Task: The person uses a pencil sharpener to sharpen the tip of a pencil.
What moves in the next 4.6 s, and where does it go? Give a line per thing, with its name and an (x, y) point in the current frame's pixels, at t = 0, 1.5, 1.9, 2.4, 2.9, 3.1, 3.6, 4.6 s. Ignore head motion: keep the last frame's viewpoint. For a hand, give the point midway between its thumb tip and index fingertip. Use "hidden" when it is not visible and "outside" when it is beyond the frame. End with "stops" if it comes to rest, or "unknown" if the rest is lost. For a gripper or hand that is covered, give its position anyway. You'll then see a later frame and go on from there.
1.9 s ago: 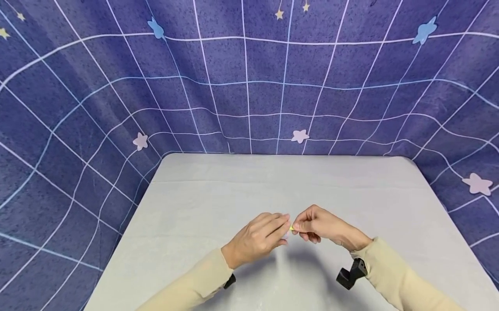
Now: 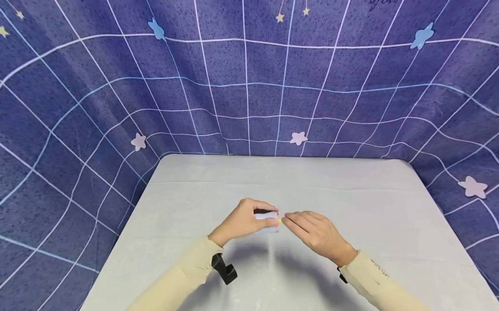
pink and blue pencil sharpener: (268, 222) (274, 222) (270, 219) (260, 213) (259, 210) (261, 209) (259, 205) (257, 213)
yellow-green pencil: (286, 221) (292, 220) (291, 219) (301, 213) (308, 210) (308, 209) (312, 211) (308, 221)
left hand: (274, 219) (277, 225) (272, 221) (265, 214) (263, 211) (262, 211) (256, 205) (254, 210)
right hand: (283, 218) (279, 223) (284, 220) (293, 214) (298, 211) (301, 209) (304, 209) (301, 220)

